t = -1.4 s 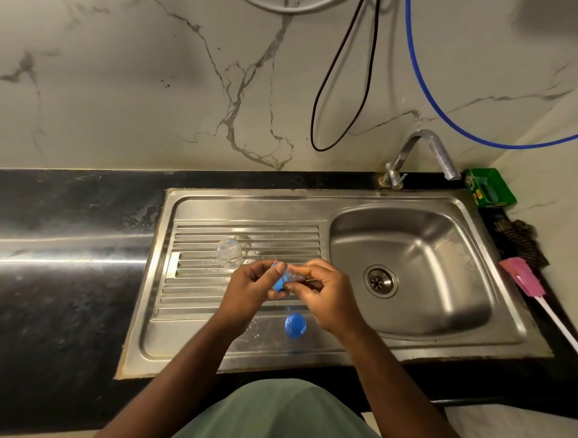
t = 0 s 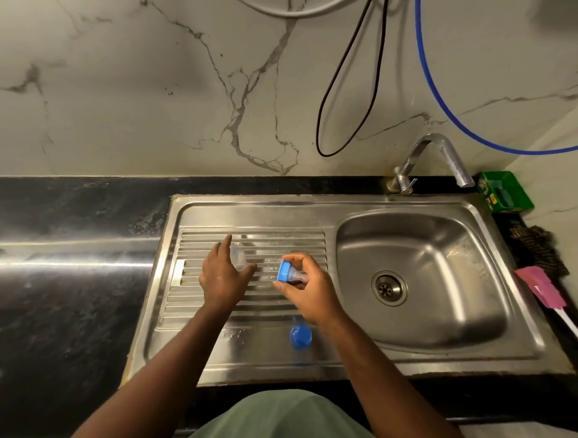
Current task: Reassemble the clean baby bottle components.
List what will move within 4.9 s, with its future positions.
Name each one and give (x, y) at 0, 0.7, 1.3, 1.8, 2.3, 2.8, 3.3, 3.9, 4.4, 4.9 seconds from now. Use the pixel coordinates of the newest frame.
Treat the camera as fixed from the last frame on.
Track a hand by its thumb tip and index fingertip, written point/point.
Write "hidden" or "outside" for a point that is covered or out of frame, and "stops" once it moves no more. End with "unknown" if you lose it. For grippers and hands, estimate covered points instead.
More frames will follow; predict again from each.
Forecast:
clear baby bottle body: (236, 258) (269, 288) (266, 304) (268, 302) (269, 303) (280, 297) (273, 289) (269, 294) (272, 290) (272, 296)
blue collar with clear nipple: (288, 273) (303, 289) (303, 299) (305, 296) (307, 299) (316, 293) (307, 287) (296, 290) (297, 290) (300, 296)
left hand: (256, 263)/(228, 236) (275, 288)/(275, 273) (278, 303)/(272, 287) (283, 298)/(277, 281) (283, 291)/(282, 284) (297, 293)/(290, 275) (287, 281)/(284, 271) (269, 265)/(277, 280) (275, 261)/(272, 276) (277, 271)/(278, 280)
right hand: (275, 283)/(284, 260) (296, 301)/(296, 272) (298, 312)/(298, 284) (302, 296)/(301, 284) (304, 313)/(301, 286) (316, 281)/(310, 295) (306, 284)/(302, 271) (288, 309)/(298, 279) (292, 283)/(294, 298) (286, 306)/(292, 291)

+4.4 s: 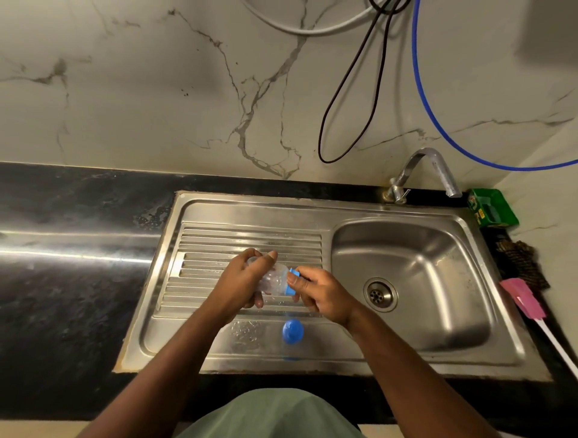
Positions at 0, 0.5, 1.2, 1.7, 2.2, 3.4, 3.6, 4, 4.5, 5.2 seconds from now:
clear baby bottle body: (270, 278) (270, 284) (245, 288) (254, 280) (264, 290) (265, 274) (266, 277) (268, 271) (271, 270) (257, 269)
blue collar with clear nipple: (293, 282) (295, 288) (269, 289) (278, 280) (287, 290) (291, 278) (292, 282) (295, 275) (295, 268) hidden
blue bottle cap: (293, 331) (293, 331) (292, 332) (315, 284) (302, 292) (306, 281) (308, 283) (310, 278) (312, 269) (256, 257)
left hand: (274, 253)/(270, 268) (275, 263)/(275, 273) (248, 271)/(243, 274) (253, 262)/(257, 272) (270, 266)/(273, 274) (275, 258)/(269, 263) (277, 260)/(272, 267) (278, 258)/(270, 259) (278, 260)/(276, 254) (260, 276)/(257, 254)
right hand: (289, 275)/(289, 290) (282, 295)/(288, 283) (282, 346)/(282, 313) (306, 291)/(310, 268) (292, 308)/(291, 277) (295, 292)/(301, 262) (294, 294)/(296, 270) (294, 282)/(297, 265) (293, 275)/(298, 264) (252, 272)/(259, 247)

